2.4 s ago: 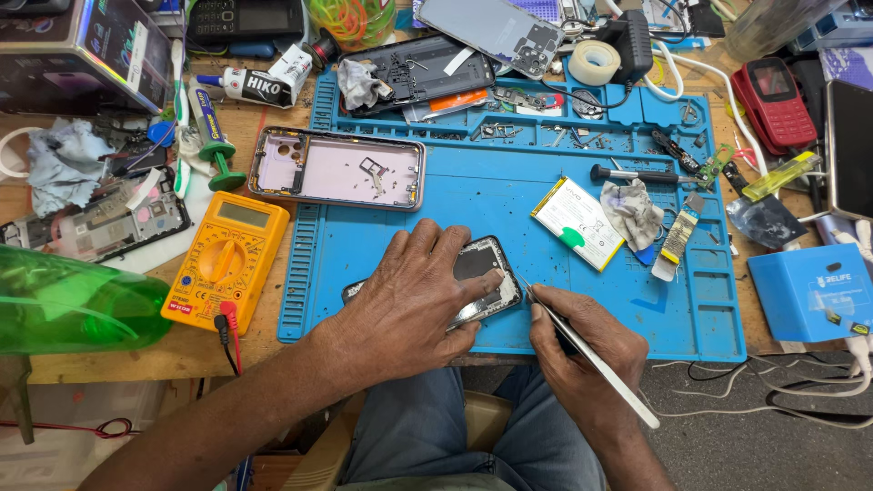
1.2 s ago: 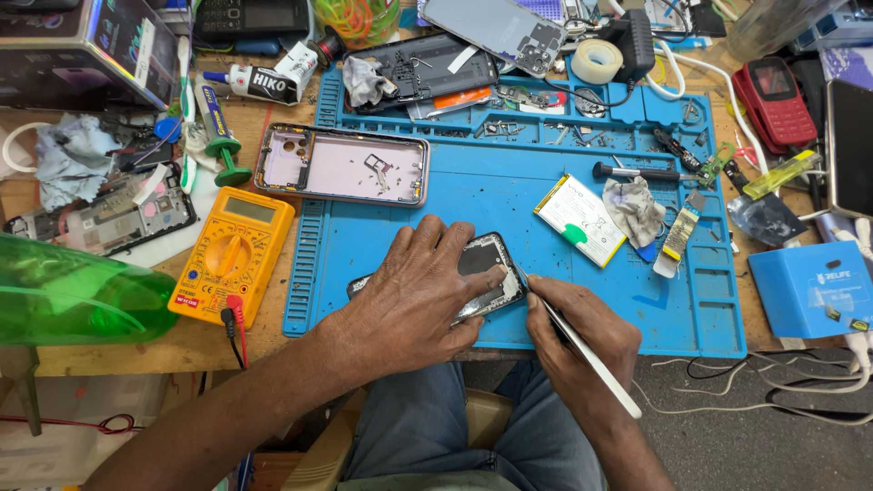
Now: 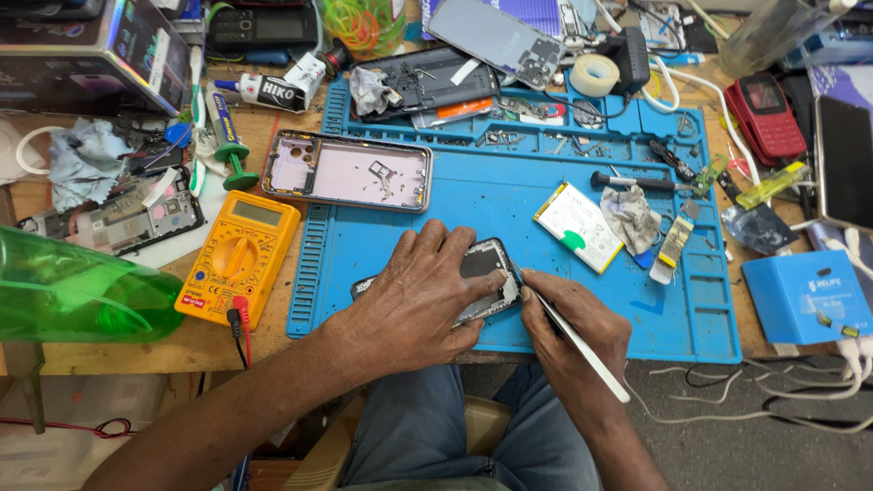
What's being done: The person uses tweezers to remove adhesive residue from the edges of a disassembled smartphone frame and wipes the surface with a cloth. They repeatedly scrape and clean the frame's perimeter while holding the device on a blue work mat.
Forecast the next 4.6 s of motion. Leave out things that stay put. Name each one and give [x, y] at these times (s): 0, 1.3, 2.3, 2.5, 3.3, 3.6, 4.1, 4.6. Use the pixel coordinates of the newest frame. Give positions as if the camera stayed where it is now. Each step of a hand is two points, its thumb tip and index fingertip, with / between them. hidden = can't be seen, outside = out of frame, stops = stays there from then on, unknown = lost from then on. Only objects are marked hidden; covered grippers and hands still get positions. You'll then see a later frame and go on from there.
metal tweezers: [574, 337] [589, 348] [589, 352] [590, 352] [585, 352] [606, 351] stops
right hand: [526, 298]/[530, 275] [538, 306]/[534, 283] [539, 310]/[534, 290] [539, 310]/[535, 289] [537, 311]/[534, 290] [549, 309]/[545, 288] [545, 310]/[542, 290] [547, 311]/[541, 294]

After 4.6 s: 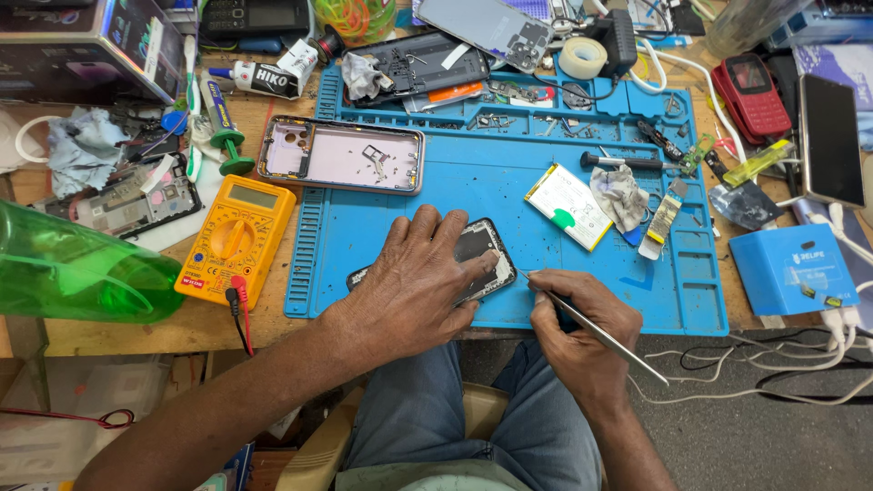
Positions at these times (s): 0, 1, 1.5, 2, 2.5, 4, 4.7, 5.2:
metal tweezers: [595, 329] [586, 329] [589, 323] [586, 324] [584, 328] [591, 342] stops

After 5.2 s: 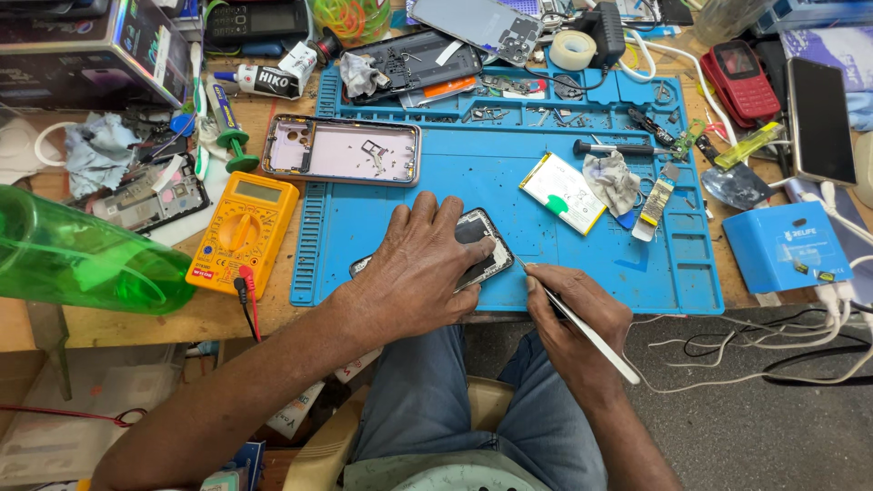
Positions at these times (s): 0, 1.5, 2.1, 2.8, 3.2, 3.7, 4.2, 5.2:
disassembled smartphone frame: [435, 261] [436, 264] [487, 293] [509, 276] [500, 273] stops
metal tweezers: [580, 323] [608, 304] [601, 280] [556, 246] [544, 240] [538, 257] [539, 256] [536, 242]
left hand: [463, 293]/[483, 246] [471, 302]/[488, 245] [497, 292]/[485, 215] [456, 315]/[450, 273] [452, 317]/[428, 182] [448, 309]/[423, 168] [450, 305]/[425, 169] [452, 307]/[430, 175]
right hand: [529, 283]/[531, 266] [555, 278]/[556, 256] [525, 255]/[543, 222] [497, 214]/[481, 189] [487, 243]/[481, 222] [484, 251]/[476, 231] [483, 253]/[471, 236] [478, 247]/[472, 231]

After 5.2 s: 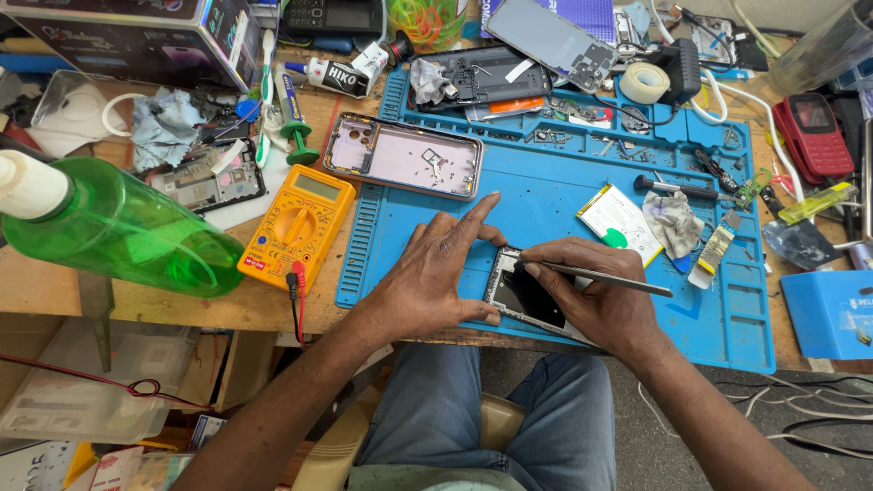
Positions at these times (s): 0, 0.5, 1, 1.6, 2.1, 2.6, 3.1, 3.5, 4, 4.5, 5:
disassembled smartphone frame: [551, 300] [551, 301] [551, 302] [556, 301] [557, 303] [572, 301] [557, 293] [551, 292] stops
metal tweezers: [595, 276] [595, 275] [591, 266] [573, 249] [611, 251] [681, 319] [654, 343] [690, 343] [699, 369] [701, 371] [666, 340]
left hand: [497, 329]/[493, 193] [498, 332]/[494, 195] [496, 332]/[493, 200] [498, 329]/[496, 201] [497, 327]/[504, 239] [499, 309]/[515, 281] [523, 314]/[563, 290] [516, 325]/[557, 298] [520, 334]/[558, 298] [518, 337]/[560, 298] [524, 331]/[566, 301]
right hand: [532, 272]/[527, 255] [532, 272]/[527, 256] [531, 269]/[523, 254] [525, 258]/[519, 246] [551, 252]/[550, 235] [636, 303]/[640, 270] [599, 353]/[617, 293] [653, 326]/[650, 308] [650, 343]/[648, 325] [654, 346]/[650, 330] [613, 309]/[612, 292]

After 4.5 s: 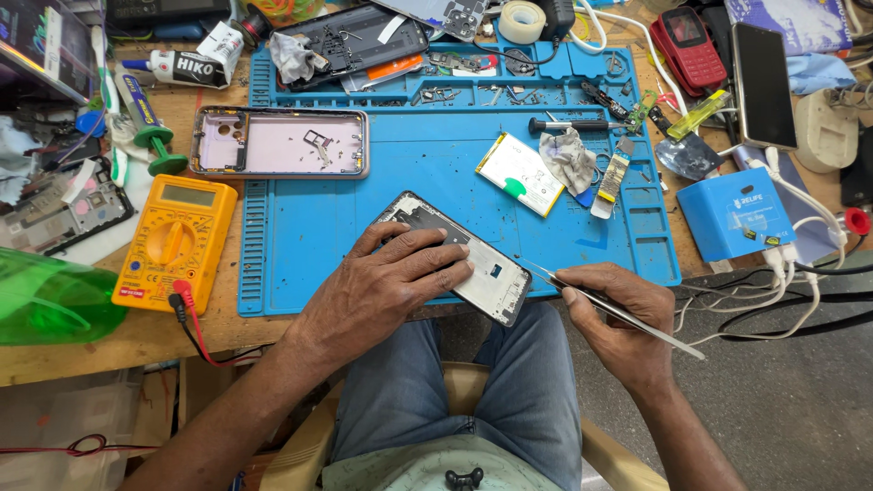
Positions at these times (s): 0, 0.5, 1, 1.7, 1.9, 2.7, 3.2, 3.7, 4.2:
disassembled smartphone frame: [454, 258] [448, 265] [441, 269] [444, 272] [439, 272] [430, 275] [430, 281] [435, 290] [436, 289]
metal tweezers: [614, 310] [569, 294] [553, 289] [543, 293] [527, 281] [500, 266] [490, 269] [491, 272] [497, 250]
left hand: [438, 316]/[468, 268] [441, 309]/[472, 270] [438, 308]/[471, 271] [440, 306]/[471, 269] [439, 307]/[469, 274] [434, 312]/[466, 278] [439, 311]/[465, 282] [442, 319]/[466, 288] [439, 307]/[470, 287]
right hand: [570, 295]/[564, 280] [523, 268]/[519, 251] [518, 265]/[514, 248] [509, 260]/[505, 242] [503, 257]/[499, 239] [486, 247]/[483, 227] [474, 237]/[470, 218] [469, 231]/[462, 212] [474, 228]/[467, 211]

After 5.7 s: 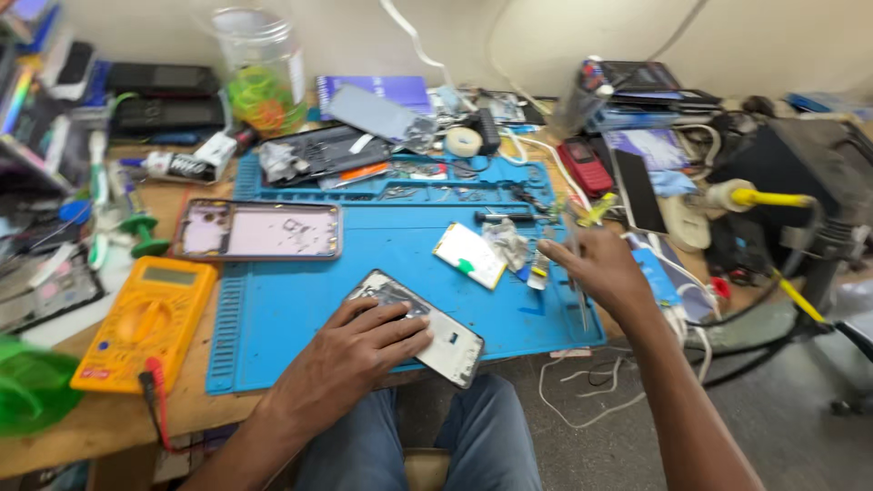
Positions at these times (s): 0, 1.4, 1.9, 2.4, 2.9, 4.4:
disassembled smartphone frame: [415, 327] hidden [411, 333] [411, 333] [411, 333] [409, 305]
metal tweezers: [577, 266] hidden hidden [562, 232] stops
crumpled grey-white cleaning cloth: [506, 241] outside outside outside outside [439, 298]
left hand: [408, 379]/[425, 336] [1, 369]/outside outside outside outside [420, 349]/[442, 327]
right hand: [545, 244]/[574, 270] outside outside outside outside [439, 285]/[444, 282]

